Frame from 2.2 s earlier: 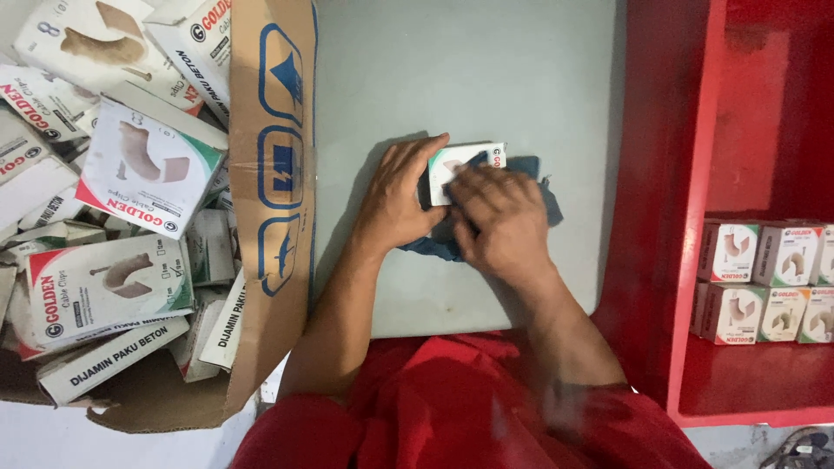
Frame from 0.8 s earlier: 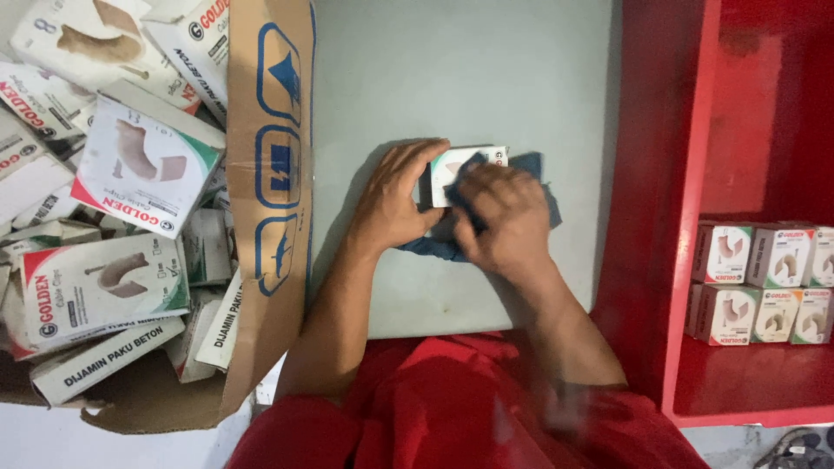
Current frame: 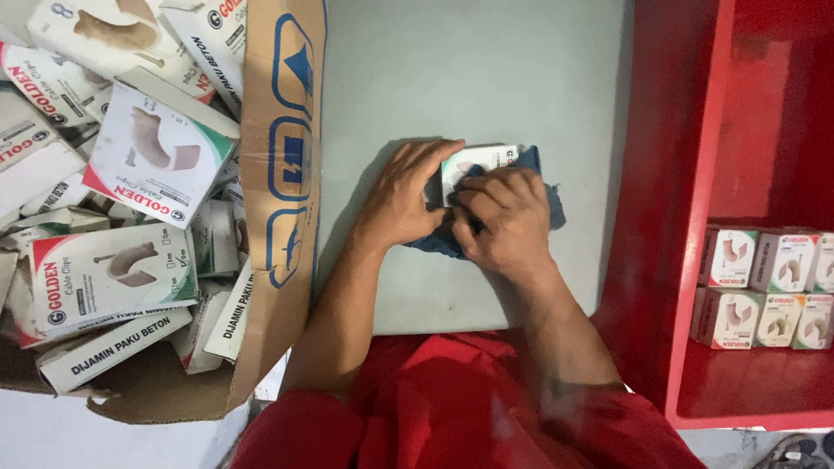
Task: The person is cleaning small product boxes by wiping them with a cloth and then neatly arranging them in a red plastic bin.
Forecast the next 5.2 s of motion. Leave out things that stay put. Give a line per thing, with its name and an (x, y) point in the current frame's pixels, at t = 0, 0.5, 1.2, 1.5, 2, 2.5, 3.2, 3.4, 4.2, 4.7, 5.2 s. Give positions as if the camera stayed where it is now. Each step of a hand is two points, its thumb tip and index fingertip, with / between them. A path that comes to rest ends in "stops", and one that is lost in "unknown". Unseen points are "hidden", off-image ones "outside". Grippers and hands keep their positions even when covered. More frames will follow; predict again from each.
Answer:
small white Golden cable clips box: (478, 175) (474, 172) (477, 185) (468, 176) (487, 178) (476, 177) (470, 156) (468, 165) (475, 154) (466, 171) (468, 173)
dark blue cloth: (506, 198) (505, 194) (503, 188) (501, 176) (512, 190) (501, 187) (486, 199) (485, 200) (468, 200) (480, 195) (495, 203)
left hand: (445, 210)/(464, 143) (460, 205)/(467, 169) (473, 197)/(472, 151) (459, 189)/(468, 151) (467, 192)/(479, 170) (461, 185)/(459, 158) (476, 199)/(453, 127) (467, 220)/(464, 136) (454, 212)/(459, 142) (444, 205)/(453, 149) (448, 203)/(454, 152)
right hand: (453, 208)/(459, 192) (485, 180)/(503, 153) (494, 178)/(512, 151) (469, 198)/(475, 172) (501, 194)/(523, 166) (487, 201)/(500, 177) (484, 172)/(490, 146) (470, 196)/(466, 174) (456, 201)/(458, 178) (473, 194)/(485, 170) (482, 183)/(483, 168)

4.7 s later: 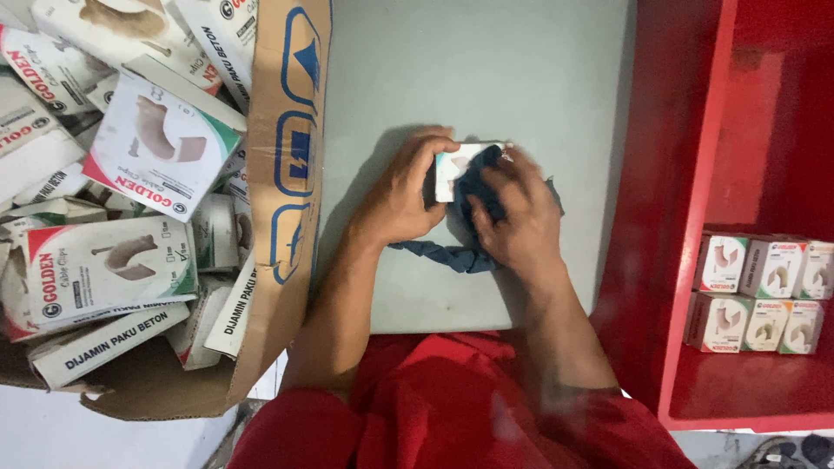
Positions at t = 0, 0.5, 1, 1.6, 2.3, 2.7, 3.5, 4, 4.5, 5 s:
small white Golden cable clips box: (469, 171) (471, 172) (459, 173) (463, 172) (467, 164) (460, 170) (533, 195) (716, 253) outside outside
dark blue cloth: (480, 195) (493, 204) (502, 215) (508, 217) (500, 203) (506, 238) stops
left hand: (446, 204)/(458, 148) (450, 202)/(458, 151) (452, 206)/(459, 137) (452, 208)/(453, 130) (443, 202)/(440, 138) (441, 205)/(421, 144) (499, 240)/(481, 151) (656, 297)/(669, 191) (779, 327)/(819, 224) outside
right hand: (475, 194)/(488, 170) (484, 183)/(486, 168) (459, 189)/(455, 165) (469, 180)/(469, 157) (491, 189)/(491, 173) (480, 220)/(515, 142) (534, 230)/(578, 172) (681, 298)/(771, 256) (798, 337)/outside (832, 366)/outside

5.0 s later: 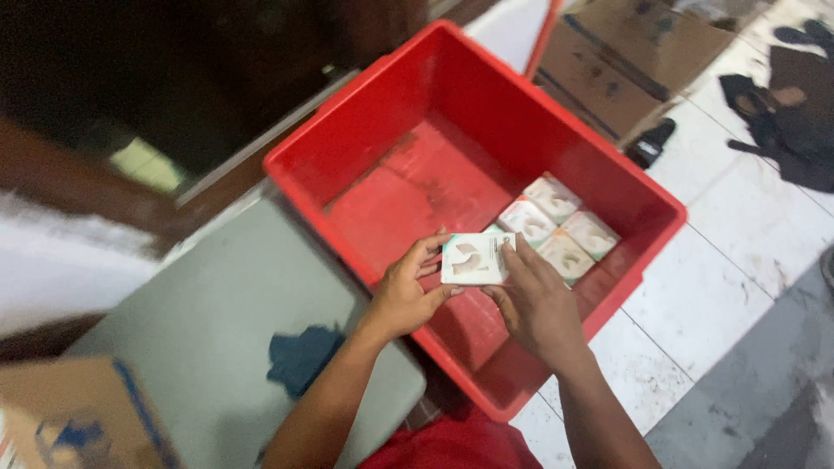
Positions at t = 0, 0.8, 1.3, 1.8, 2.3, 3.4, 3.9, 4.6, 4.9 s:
small white Golden cable clips box: (477, 258) (485, 258) (495, 247) (508, 242) (504, 234) (505, 235) (504, 235) (506, 230) (506, 228)
left hand: (462, 291)/(448, 238) (459, 273)/(468, 234) (477, 259)/(486, 226) (497, 255)/(507, 226) (490, 247)/(503, 219) (478, 257)/(506, 237) (475, 262)/(504, 245) stops
right hand: (488, 293)/(502, 251) (481, 303)/(498, 266) (495, 279)/(506, 248) (511, 272)/(522, 246) (501, 273)/(504, 245) (512, 284)/(517, 245) (512, 285)/(521, 242) (510, 276)/(521, 240) (509, 271)/(521, 238)

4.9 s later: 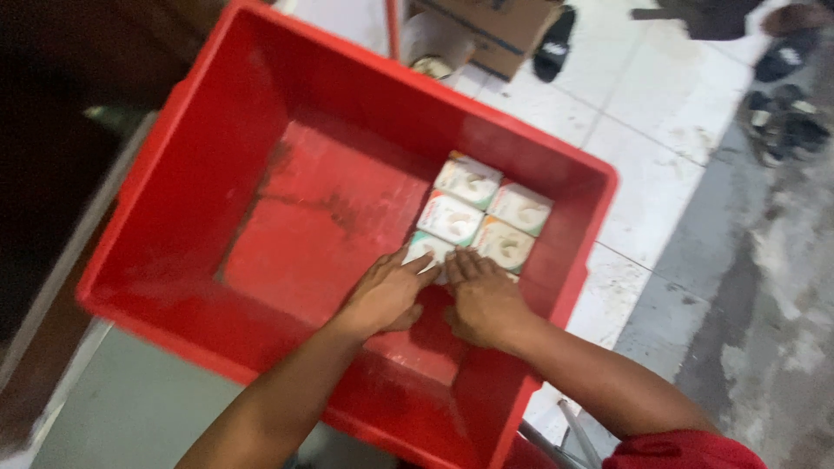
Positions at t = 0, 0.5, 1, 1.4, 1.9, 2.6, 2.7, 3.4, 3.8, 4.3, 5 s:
left hand: (415, 307)/(438, 270) (419, 304)/(438, 267) (418, 304)/(437, 266) (416, 296)/(431, 263) (405, 328)/(410, 291) outside outside outside outside outside outside
right hand: (449, 311)/(451, 260) (451, 310)/(453, 256) (449, 308)/(451, 255) (448, 305)/(452, 254) (431, 333)/(433, 275) outside outside outside outside outside outside

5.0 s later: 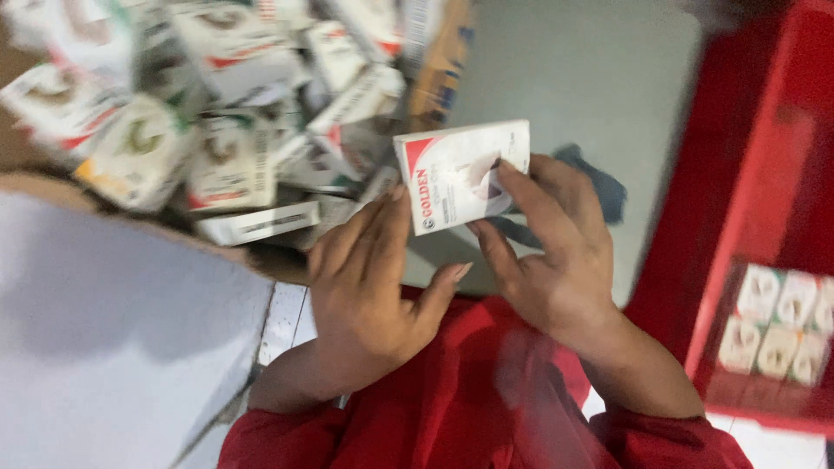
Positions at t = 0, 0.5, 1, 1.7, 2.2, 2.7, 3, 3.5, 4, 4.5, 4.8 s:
dark blue cloth: (586, 189) (586, 189) (560, 204) (556, 197) (569, 196) (558, 190) (557, 191) (551, 199) (571, 208) (581, 211) (584, 212)
small white Golden cable clips box: (465, 175) (561, 188) (547, 177) (538, 181) (546, 185) (532, 182) (543, 180) stops
left hand: (460, 265)/(405, 194) (537, 221)/(525, 172) (523, 206)/(511, 165) (533, 212)/(555, 167) (544, 201)/(558, 178) (527, 206)/(549, 155) (520, 215)/(537, 138) (513, 208)/(537, 143) (514, 211)/(536, 137) (518, 211)/(538, 147) (509, 211)/(535, 143)
right hand: (479, 219)/(506, 172) (555, 219)/(582, 193) (576, 206)/(596, 162) (555, 189)/(574, 159) (579, 170)/(600, 153) (548, 205)/(570, 164) (560, 198)/(568, 165) (540, 209)/(544, 183) (526, 201)/(526, 173) (537, 188)/(544, 160) (528, 210)/(522, 189)

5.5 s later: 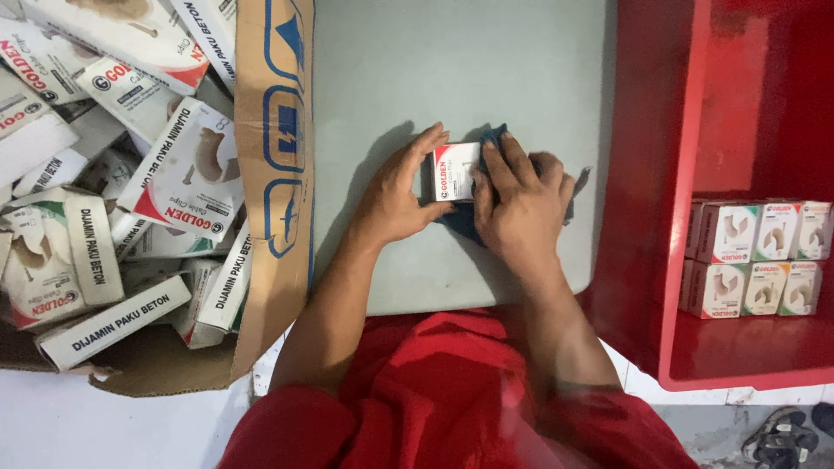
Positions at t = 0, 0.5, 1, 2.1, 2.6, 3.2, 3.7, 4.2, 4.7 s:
dark blue cloth: (493, 189) (469, 232) (508, 210) (493, 211) (508, 189) (506, 185) (504, 192) (502, 195) (499, 197)
small white Golden cable clips box: (467, 171) (471, 172) (474, 168) (463, 175) (467, 173) (466, 174) (460, 181) (456, 185) (453, 186)
left hand: (445, 209)/(439, 127) (446, 206)/(444, 130) (439, 203)/(443, 133) (458, 202)/(448, 165) (461, 196)/(452, 138) (458, 191)/(455, 166) (456, 194)/(452, 166) (458, 203)/(456, 170) (458, 198)/(462, 171)
right hand: (477, 180)/(482, 150) (480, 240)/(475, 204) (440, 201)/(434, 163) (477, 193)/(483, 171) (493, 166)/(508, 141) (484, 174)/(501, 146) (468, 199)/(497, 159) (472, 202)/(492, 170) (470, 195)/(488, 171)

